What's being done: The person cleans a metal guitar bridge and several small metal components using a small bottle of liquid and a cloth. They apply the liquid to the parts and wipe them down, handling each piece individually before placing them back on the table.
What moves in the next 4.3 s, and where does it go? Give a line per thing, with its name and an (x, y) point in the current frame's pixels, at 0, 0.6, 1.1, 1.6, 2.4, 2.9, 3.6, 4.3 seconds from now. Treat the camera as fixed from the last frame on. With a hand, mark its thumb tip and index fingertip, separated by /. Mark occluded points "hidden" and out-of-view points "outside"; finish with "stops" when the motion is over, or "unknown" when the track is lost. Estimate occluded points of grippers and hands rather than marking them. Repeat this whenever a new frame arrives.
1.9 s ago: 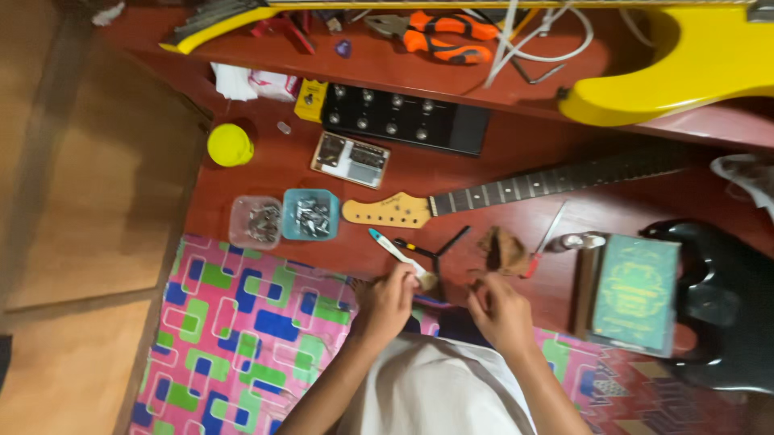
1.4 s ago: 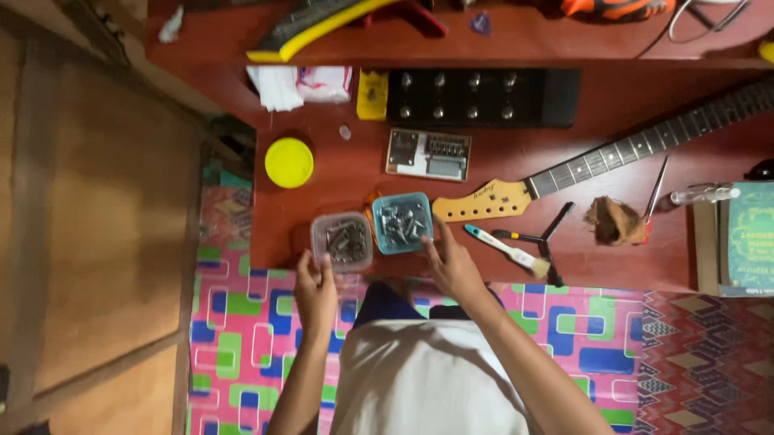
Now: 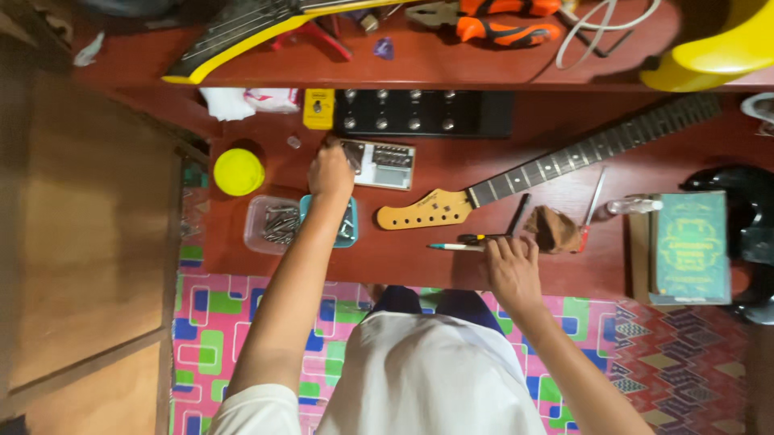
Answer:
white paintbrush with teal tip: (469, 248) (419, 233) (455, 222) (466, 207) (460, 253) (453, 239) (452, 239) (455, 303)
shallow cardboard parts box: (377, 164) (376, 163) (376, 163) (376, 171) (414, 253) (407, 248) (398, 240) (398, 240)
gray metal tremolo block: (391, 176) (390, 176) (392, 177) (391, 188) (432, 267) (423, 263) (421, 253) (414, 256)
chrome guitar bridge with saddles: (392, 157) (392, 155) (392, 155) (393, 166) (431, 248) (422, 243) (418, 233) (418, 233)
guitar neck with wooden headstock: (544, 169) (538, 167) (573, 155) (590, 143) stops
left hand: (347, 163)/(335, 145) (342, 159)/(337, 152) (350, 170)/(330, 145) (346, 175)/(329, 148) (377, 255)/(375, 235) (372, 255)/(368, 232) (415, 254)/(418, 241) (421, 259)/(426, 238)
right hand: (483, 264)/(487, 246) (421, 233)/(413, 205) (466, 226)/(450, 199) (477, 210)/(464, 183) (449, 270)/(457, 267) (449, 261)/(458, 254) (444, 251)/(448, 249) (431, 288)/(426, 282)

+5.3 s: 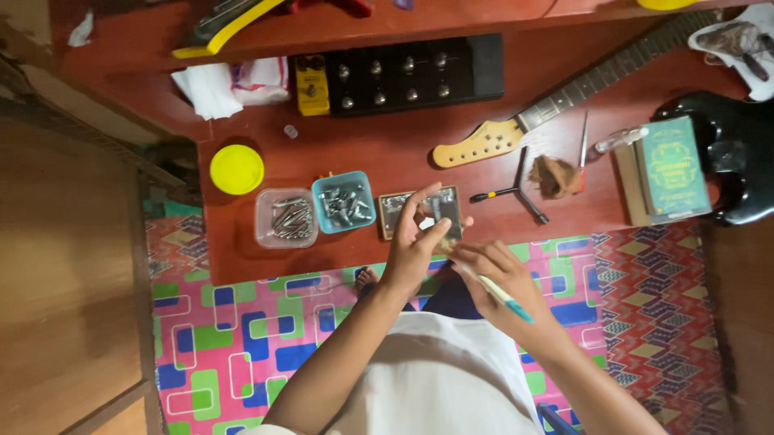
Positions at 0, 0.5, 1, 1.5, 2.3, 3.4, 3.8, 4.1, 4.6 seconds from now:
white paintbrush with teal tip: (490, 285) (578, 231) (609, 215) (593, 236) (484, 239) stops
gray metal tremolo block: (444, 219) (505, 188) (516, 202) (518, 216) (461, 209) (558, 169) (563, 141) (593, 132) (585, 131)
small clear spray bottle: (620, 139) (620, 139) (620, 139) (620, 139) (620, 139) (647, 167) (644, 153) (625, 154) (616, 150)
left hand: (456, 220)/(444, 187) (515, 198)/(509, 179) (527, 209)/(524, 208) (497, 191)/(522, 179) (443, 182)/(473, 182) (523, 145)/(560, 129) (595, 123)/(587, 111) (646, 123)/(638, 105) (641, 118)/(639, 100)
right hand: (455, 264)/(448, 256) (550, 216)/(542, 214) (595, 209)/(574, 195) (583, 240)/(576, 235) (520, 197)/(519, 175) (662, 166)/(656, 115) (647, 160)/(672, 105) (618, 171)/(669, 98) (607, 170)/(658, 105)

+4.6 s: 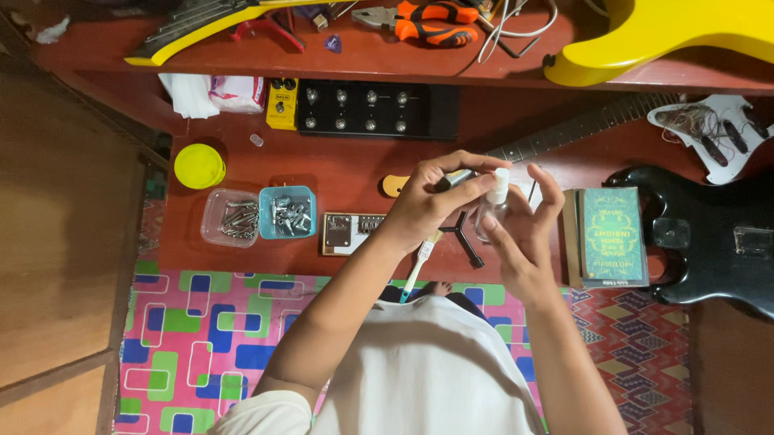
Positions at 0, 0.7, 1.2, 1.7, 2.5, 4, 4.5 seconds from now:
gray metal tremolo block: (455, 181) (418, 191) (405, 207) (399, 212) (384, 222) (402, 242) (433, 247)
small clear spray bottle: (492, 204) (478, 213) (427, 228) (439, 235) (402, 242) (560, 210) (552, 199)
left hand: (498, 178)/(506, 161) (398, 156)/(443, 144) (380, 171)/(431, 155) (395, 185)/(408, 165) (367, 198)/(398, 178) (409, 208)/(424, 221) (431, 234)/(438, 229)
right hand: (488, 222)/(532, 169) (467, 230)/(469, 176) (418, 244)/(409, 194) (426, 256)/(425, 200) (394, 256)/(380, 215) (547, 203)/(565, 195) (514, 226)/(542, 211)

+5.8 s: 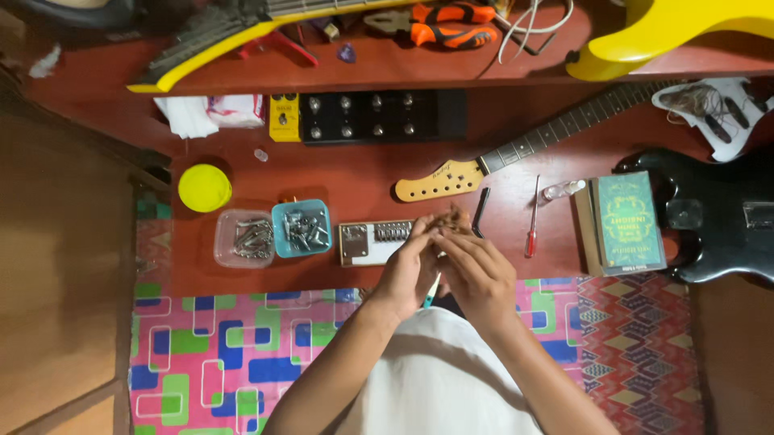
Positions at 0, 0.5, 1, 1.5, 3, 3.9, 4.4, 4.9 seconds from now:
gray metal tremolo block: hidden (408, 253) (412, 266) (411, 266) (557, 268) (478, 268) (462, 249) (434, 239)
brown cloth: (452, 224) (415, 246) (426, 250) (445, 251) (559, 258) (509, 265) (484, 236) (447, 264)
left hand: (439, 231)/(446, 212) (428, 263)/(423, 244) (418, 276)/(415, 255) (413, 262)/(410, 243) (564, 275)/(545, 241) (478, 254)/(477, 251) (468, 255)/(457, 232) (433, 237)/(423, 234)
right hand: (437, 254)/(433, 239) (434, 260)/(423, 230) (430, 277)/(437, 263) (430, 267)/(442, 257) (545, 274)/(550, 257) (495, 290)/(492, 274) (482, 263)/(480, 246) (433, 292)/(434, 278)

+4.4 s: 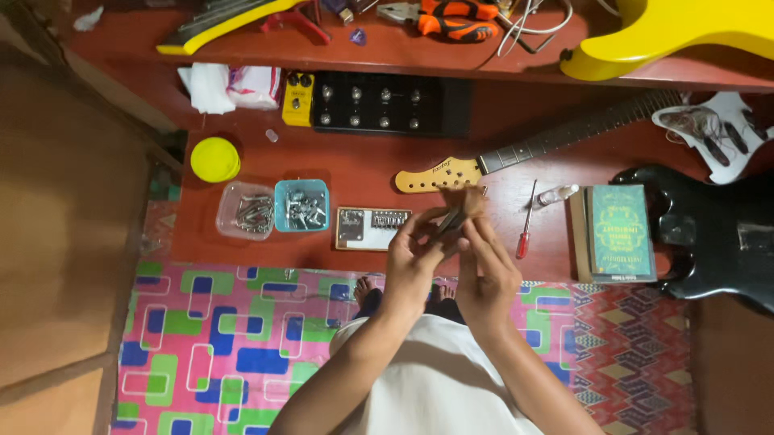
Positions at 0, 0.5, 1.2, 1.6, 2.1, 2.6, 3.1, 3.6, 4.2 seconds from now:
gray metal tremolo block: (447, 225) (420, 211) (409, 214) (438, 218) (469, 221) (514, 213) (503, 204) stops
small clear spray bottle: (555, 195) (555, 195) (555, 195) (555, 195) (555, 195) (555, 195) (555, 195) (565, 193) (613, 221)
brown cloth: (466, 205) (433, 235) (434, 217) (456, 201) (475, 237) (515, 239) (504, 231) (510, 237) (510, 237)
left hand: (454, 233)/(446, 210) (421, 210)/(412, 208) (416, 220)/(425, 200) (427, 198)/(448, 186) (455, 209)/(469, 201) (503, 222)/(487, 216) (391, 233)/(392, 217) (386, 236)/(385, 219) (389, 223)/(379, 215)
right hand: (466, 241)/(466, 223) (417, 266)/(418, 252) (413, 242)/(405, 221) (452, 249)/(452, 213) (486, 273)/(475, 238) (512, 228)/(518, 227) (500, 214)/(516, 221) (550, 192)/(595, 178) (637, 193)/(651, 164)

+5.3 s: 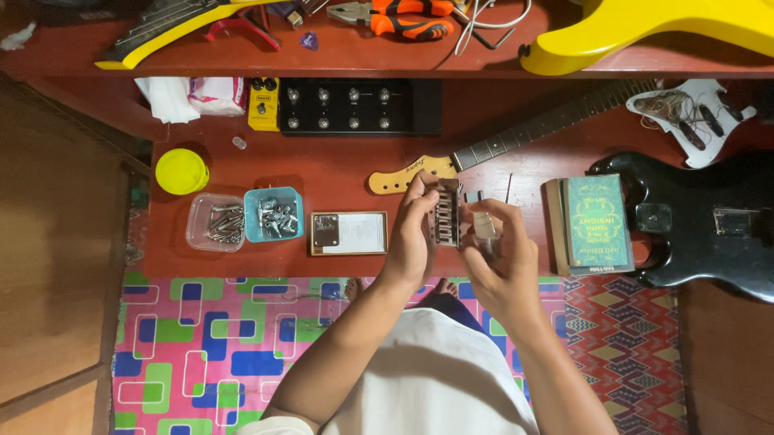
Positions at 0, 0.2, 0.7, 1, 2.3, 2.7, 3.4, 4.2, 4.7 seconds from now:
chrome guitar bridge with saddles: (446, 213) (444, 214) (461, 222) (463, 222) (404, 242) (421, 248) (466, 226) hidden hidden
small clear spray bottle: (485, 236) (486, 236) (487, 238) (492, 236) (539, 192) (532, 196) stops
brown cloth: (485, 233) (485, 233) (485, 233) (485, 233) (485, 233) (483, 234) (486, 238) (497, 243) (488, 262)
left hand: (436, 195)/(444, 190) (425, 196)/(457, 176) (454, 215)/(462, 167) (463, 206)/(461, 173) (400, 229)/(405, 224) (415, 239)/(416, 224) (468, 226)/(469, 219) (487, 231)/(480, 222) (475, 247)/(471, 241)
right hand: (470, 248)/(471, 213) (477, 252)/(476, 210) (483, 257)/(472, 212) (485, 258)/(483, 212) (529, 190)/(541, 186) (485, 253)/(492, 244) (460, 272)/(452, 256) (516, 259)/(526, 235) (488, 269)/(493, 263)

